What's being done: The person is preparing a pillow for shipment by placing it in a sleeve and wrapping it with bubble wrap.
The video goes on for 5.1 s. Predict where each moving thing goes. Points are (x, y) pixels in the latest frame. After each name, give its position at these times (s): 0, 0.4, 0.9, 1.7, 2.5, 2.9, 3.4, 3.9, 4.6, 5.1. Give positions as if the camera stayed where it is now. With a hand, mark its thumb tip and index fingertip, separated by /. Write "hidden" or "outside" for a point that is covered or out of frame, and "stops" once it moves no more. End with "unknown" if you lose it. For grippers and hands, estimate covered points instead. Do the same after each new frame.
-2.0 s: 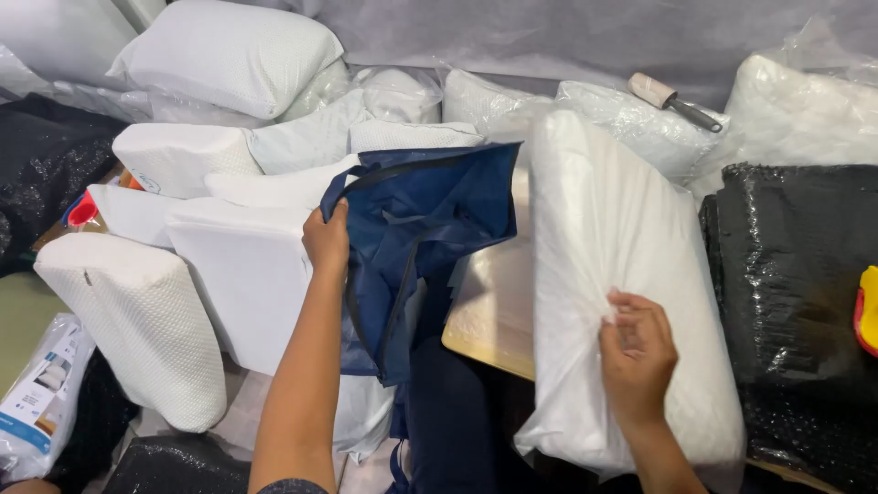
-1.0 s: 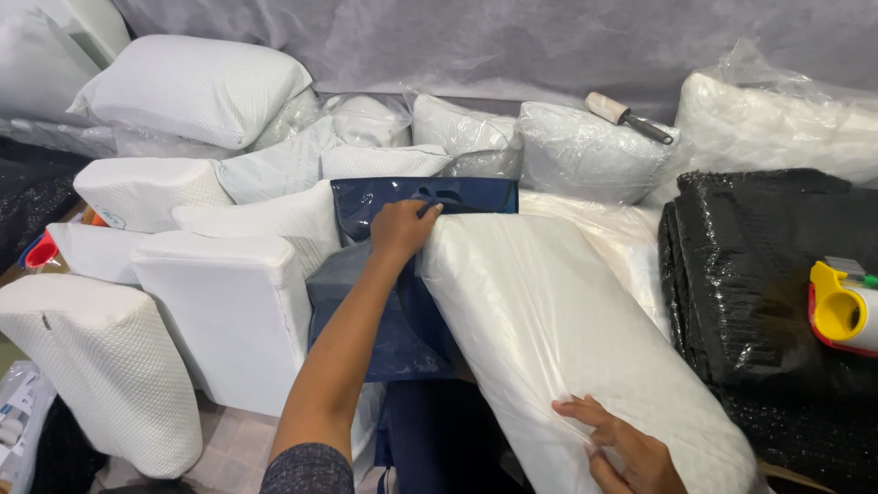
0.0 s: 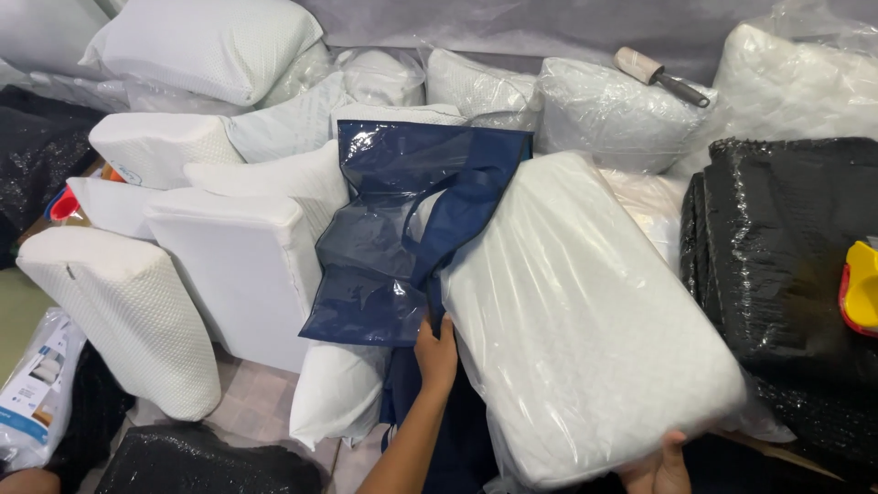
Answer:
white pillow in clear plastic wrap: (576, 313) (567, 268) (525, 246) (496, 248) (477, 247) (466, 264) (454, 273) (451, 285) (446, 270) (451, 272)
navy and clear zippered carry bag: (409, 226) (406, 238) (392, 235) (378, 235) (381, 232) (391, 242) (383, 268) (383, 271) (384, 260) (415, 260)
left hand: (446, 315)/(436, 306) (440, 365)/(417, 353) (407, 341)/(392, 329) (394, 354)/(390, 337) (418, 350)/(408, 317) (403, 382)/(392, 348) (433, 395)/(431, 368) (474, 212)/(466, 185) (480, 185)/(481, 176) (516, 228)/(515, 203)
right hand: (682, 431)/(643, 393) (625, 349)/(632, 330) (538, 376)/(562, 343) (464, 330)/(460, 314) (427, 305)/(423, 293) (562, 291)/(579, 284) (534, 302)/(540, 301) (558, 183)/(598, 176) (527, 184)/(546, 169) (556, 230)/(583, 220)

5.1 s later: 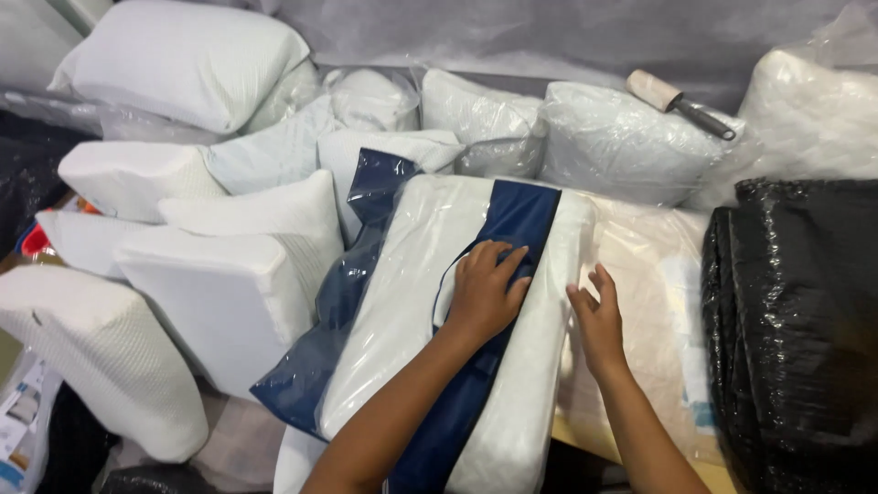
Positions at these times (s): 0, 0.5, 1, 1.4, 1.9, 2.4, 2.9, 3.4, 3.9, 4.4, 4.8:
white pillow in clear plastic wrap: (453, 329) (452, 328) (411, 342) (408, 330) (407, 324) (408, 314) (395, 336) (395, 329) (419, 335) (473, 313) (463, 314)
navy and clear zippered carry bag: (412, 316) (408, 308) (398, 319) (401, 318) (401, 318) (428, 314) (425, 338) (428, 335) (442, 337) (482, 316) (475, 320)
left hand: (525, 280)/(524, 251) (426, 492)/(397, 472) outside outside (526, 275)/(507, 247) (552, 287)/(560, 285) (465, 348)/(465, 319) (352, 464)/(329, 441) (391, 466)/(362, 433) (430, 434)/(406, 418) (429, 436)/(413, 420)
right hand: (571, 284)/(600, 267) (505, 463)/(526, 409) (432, 438)/(458, 416) (478, 419)/(473, 414) (551, 261)/(581, 250) (529, 272)/(542, 260) (525, 393)/(544, 379) (410, 448)/(416, 412) (478, 427)/(485, 392) (568, 414)/(558, 396) (552, 370)/(556, 363)

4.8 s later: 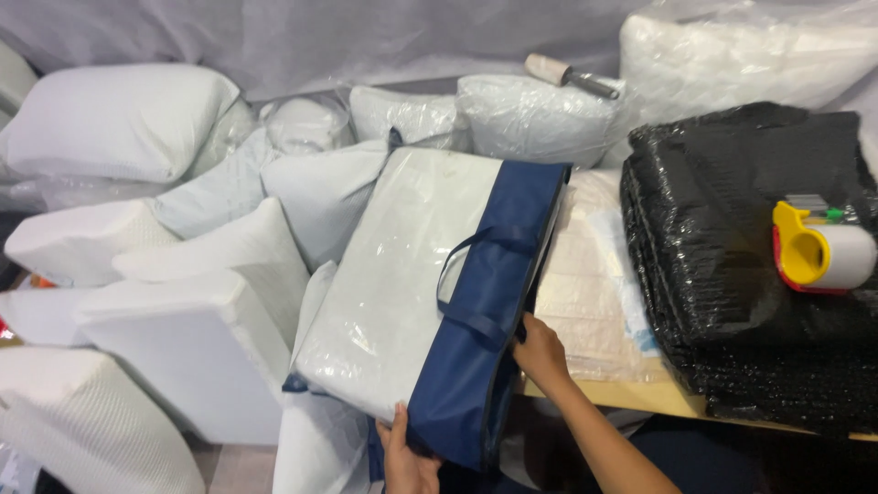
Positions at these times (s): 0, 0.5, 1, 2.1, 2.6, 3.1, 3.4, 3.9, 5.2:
stack of black bubble wrap: (757, 261) (757, 261) (757, 261) (757, 261) (757, 261) (757, 261) (757, 261) (769, 258) (776, 257)
left hand: (395, 404)/(384, 398) (390, 405)/(352, 421) (521, 338)/(494, 280) (531, 363)/(517, 318) (382, 402)/(340, 411) (383, 408)/(325, 403) (484, 393)/(467, 348) (487, 401)/(500, 384) (725, 301)/(687, 292)
right hand: (508, 331)/(513, 326) (620, 366)/(631, 357) (585, 261)/(610, 237) (555, 203)/(557, 200) (486, 322)/(500, 301) (618, 389)/(618, 375) (665, 408)/(666, 388) (743, 368)/(745, 350) (691, 337)/(697, 330)

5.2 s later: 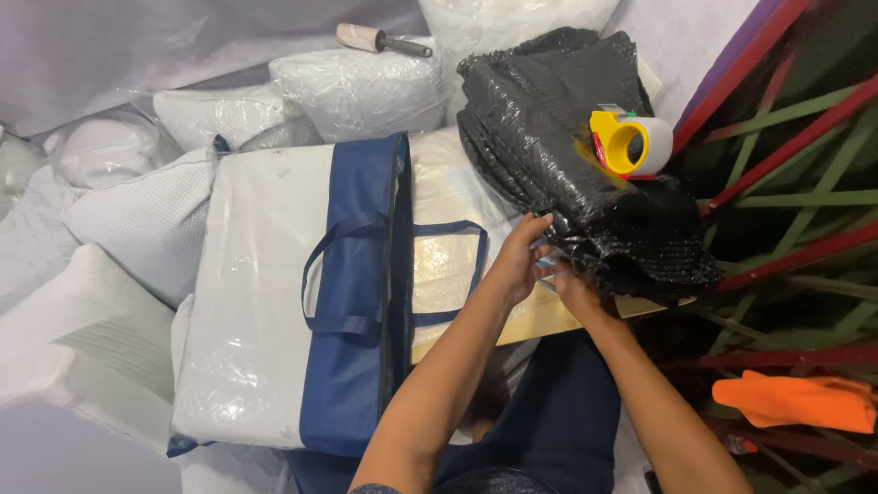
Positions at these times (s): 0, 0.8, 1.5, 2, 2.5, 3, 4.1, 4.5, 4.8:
navy and clear zippered carry bag: (299, 295) (299, 295) (299, 295) (299, 295) (301, 300) (279, 302) (290, 297) (306, 290) (305, 288)
printed pillow flyer: (528, 247) (554, 286) (467, 313) (449, 327) (478, 313) (410, 327) (225, 306) (242, 291) (219, 294)
stack of black bubble wrap: (583, 167) (584, 169) (564, 178) stops
left hand: (549, 217)/(530, 218) (566, 214)/(533, 217) (445, 339)/(446, 310) (416, 369)/(401, 330) (358, 337)/(351, 323) (326, 341)/(324, 326) (347, 356)/(346, 341) (349, 361)/(344, 341) (268, 424)/(238, 417)
right hand: (554, 257)/(557, 249) (566, 319)/(560, 317) (473, 407)/(479, 377) (520, 355)/(528, 330) (546, 337)/(561, 307) (488, 327)/(493, 295) (369, 314)/(360, 279) (372, 293)/(384, 253) (361, 289)/(372, 254)

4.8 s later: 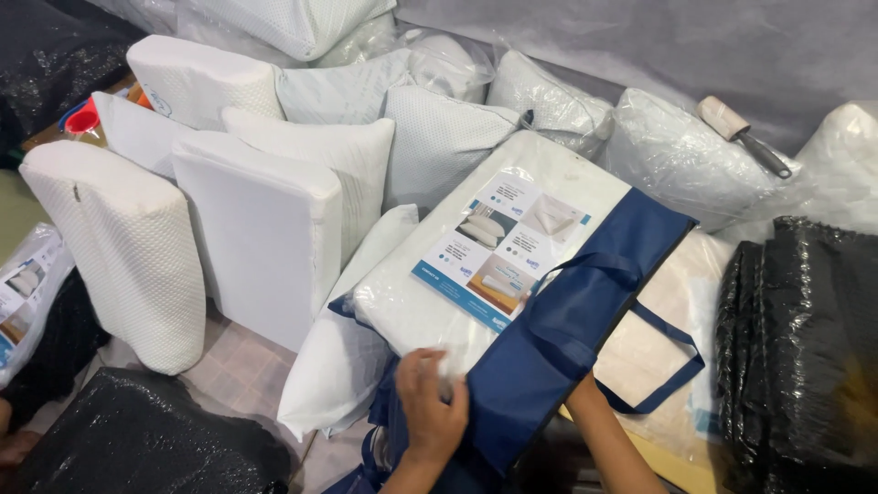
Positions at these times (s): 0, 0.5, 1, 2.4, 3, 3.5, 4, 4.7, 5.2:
white pillow in clear plastic wrap: (505, 263) (500, 276) (500, 271) (523, 271) stops
left hand: (456, 377)/(445, 353) (413, 333)/(376, 332) (416, 320)/(387, 324) (425, 437)/(416, 426) (427, 441)/(427, 435) (424, 444)/(420, 438) (417, 443)/(413, 435) (412, 432)/(402, 414) (509, 386)/(513, 390)
right hand: (563, 322)/(594, 303) (558, 365)/(576, 348) (617, 344)/(598, 338) (510, 405)/(510, 402) (435, 461)/(447, 449) (451, 453)/(454, 457) (507, 409)/(509, 420) (536, 387)/(541, 396) (534, 390)/(539, 398)

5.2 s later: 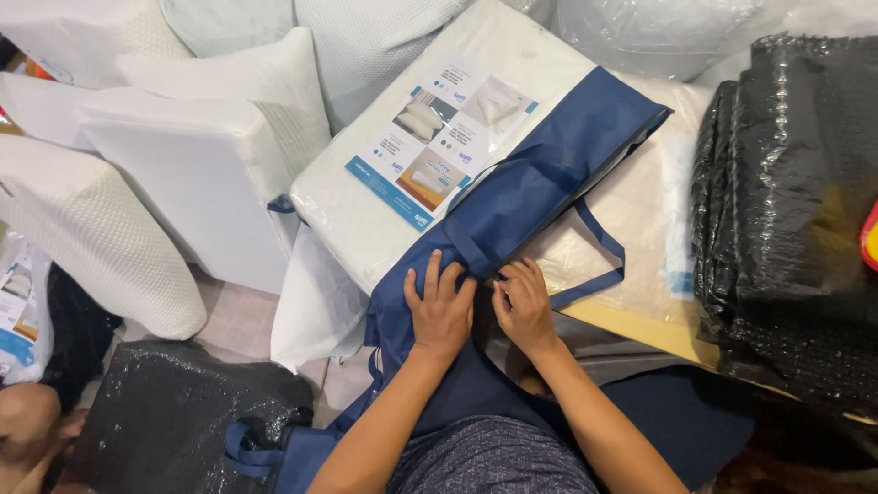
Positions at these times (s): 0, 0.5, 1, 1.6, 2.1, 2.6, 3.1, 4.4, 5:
white pillow in clear plastic wrap: (460, 158) (460, 158) (460, 158) (460, 158) (460, 158) (460, 158) (460, 158) (445, 164) (517, 158)
navy and clear zippered carry bag: (480, 178) (470, 179) (468, 180) (468, 183) (469, 186) (470, 190) (464, 190) (463, 194) (509, 181)
printed pillow flyer: (442, 141) (442, 141) (442, 141) (442, 141) (442, 141) (442, 141) (442, 141) (436, 148) (511, 147)
left hand: (467, 284)/(470, 287) (454, 291)/(461, 296) (452, 296)/(460, 296) (451, 301)/(459, 296) (442, 309)/(450, 306) (433, 314)/(440, 312) (433, 315)/(440, 315) (353, 259)/(337, 246) (328, 151)/(289, 129)
right hand: (496, 283)/(500, 290) (514, 254)/(517, 263) (546, 231)/(547, 242) (572, 209)/(574, 213) (610, 185)/(614, 187) (623, 188)/(626, 191) (639, 178)/(643, 180) (639, 135)/(642, 147) (682, 319)/(696, 310)

